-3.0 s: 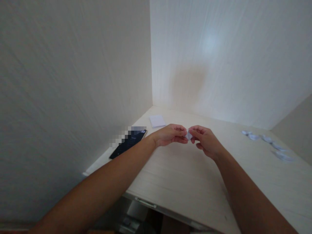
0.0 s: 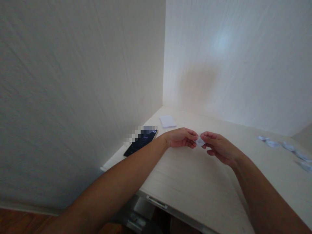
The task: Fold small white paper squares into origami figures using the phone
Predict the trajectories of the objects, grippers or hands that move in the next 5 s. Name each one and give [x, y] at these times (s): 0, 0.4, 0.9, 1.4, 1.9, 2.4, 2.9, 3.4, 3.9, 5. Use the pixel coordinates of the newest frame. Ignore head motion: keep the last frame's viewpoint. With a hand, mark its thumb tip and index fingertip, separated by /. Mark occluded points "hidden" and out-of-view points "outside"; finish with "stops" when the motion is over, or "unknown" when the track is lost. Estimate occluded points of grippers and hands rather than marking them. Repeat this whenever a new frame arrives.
small folded white origami paper: [200, 140] [200, 141] [198, 140] [198, 144] [201, 139] [201, 136] [203, 132] stops
left hand: [200, 140]/[198, 139] [201, 140]/[198, 139] [200, 139]/[197, 140] [200, 143]/[198, 143] [200, 138]/[200, 136] [200, 135]/[199, 131] [200, 134]/[198, 130] [198, 133]/[196, 130] [198, 131]/[197, 127] [202, 131]/[196, 129]
right hand: [199, 136]/[201, 141] [200, 136]/[202, 141] [198, 138]/[201, 142] [199, 142]/[201, 145] [201, 135]/[203, 138] [203, 133]/[204, 134] [206, 130]/[206, 132] stops

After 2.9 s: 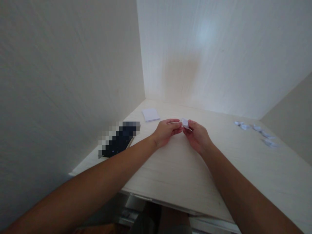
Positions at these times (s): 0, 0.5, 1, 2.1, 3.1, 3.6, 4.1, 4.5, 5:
left hand: [182, 125]/[180, 121] [180, 124]/[178, 122] [180, 122]/[179, 119] [184, 122]/[178, 121] [188, 121]/[187, 119] [185, 121]/[184, 117] [183, 122]/[183, 119] [180, 120]/[183, 120] [183, 124]/[183, 124]
right hand: [187, 120]/[188, 122] [186, 119]/[186, 122] [187, 119]/[188, 123] [186, 121]/[188, 123] [187, 120]/[185, 123] [186, 121]/[184, 120] [187, 117]/[184, 123] [182, 121]/[182, 124] [182, 122]/[182, 125]

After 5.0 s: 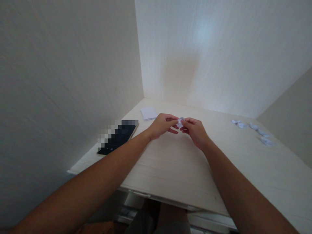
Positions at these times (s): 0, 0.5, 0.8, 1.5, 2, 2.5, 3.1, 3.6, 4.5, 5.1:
small folded white origami paper: [180, 122] [179, 122] [178, 123] [179, 123] [178, 124] [179, 124] [180, 124] [179, 125] [178, 127] [177, 130]
left hand: [181, 122]/[181, 122] [179, 123]/[180, 121] [179, 123]/[181, 121] [182, 122]/[183, 121] [183, 122]/[183, 123] [184, 122]/[184, 123] [183, 122]/[183, 121] [183, 124]/[183, 123] [181, 126]/[178, 125] [175, 134]/[177, 129]
right hand: [180, 120]/[180, 123] [179, 123]/[178, 123] [180, 124]/[178, 122] [179, 123]/[179, 123] [180, 126]/[178, 126] [181, 125]/[180, 126] [180, 125]/[178, 125] [182, 126]/[180, 127] [179, 127]/[178, 128] [178, 133]/[178, 134]

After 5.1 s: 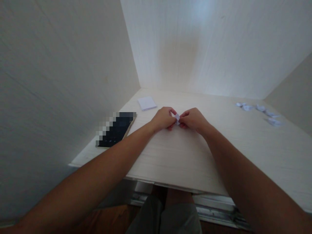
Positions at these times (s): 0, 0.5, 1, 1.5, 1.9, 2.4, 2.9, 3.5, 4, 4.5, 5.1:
small folded white origami paper: [177, 118] [176, 119] [175, 119] [175, 119] [175, 120] [178, 122] [180, 124] [176, 121] stops
left hand: [175, 122]/[177, 117] [174, 120]/[177, 118] [178, 120]/[177, 117] [177, 121]/[177, 118] [177, 118]/[176, 118] [177, 122]/[173, 122] [178, 124]/[179, 123] [176, 119]/[176, 122] [174, 117]/[173, 120] [174, 115]/[175, 117] [173, 115]/[172, 117]
right hand: [179, 121]/[179, 122] [180, 120]/[181, 123] [179, 122]/[180, 121] [176, 123]/[180, 120] [180, 120]/[178, 120] [179, 117]/[176, 116] [183, 127]/[181, 124] [178, 123]/[176, 123] [177, 120]/[176, 122] [182, 120]/[177, 117] [180, 123]/[177, 121]

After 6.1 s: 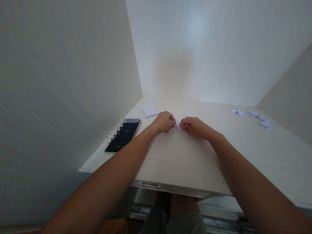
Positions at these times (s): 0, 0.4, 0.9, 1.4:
right hand: [186, 127]/[182, 131] [183, 129]/[181, 129] [180, 130]/[180, 129] [179, 131]/[181, 130]

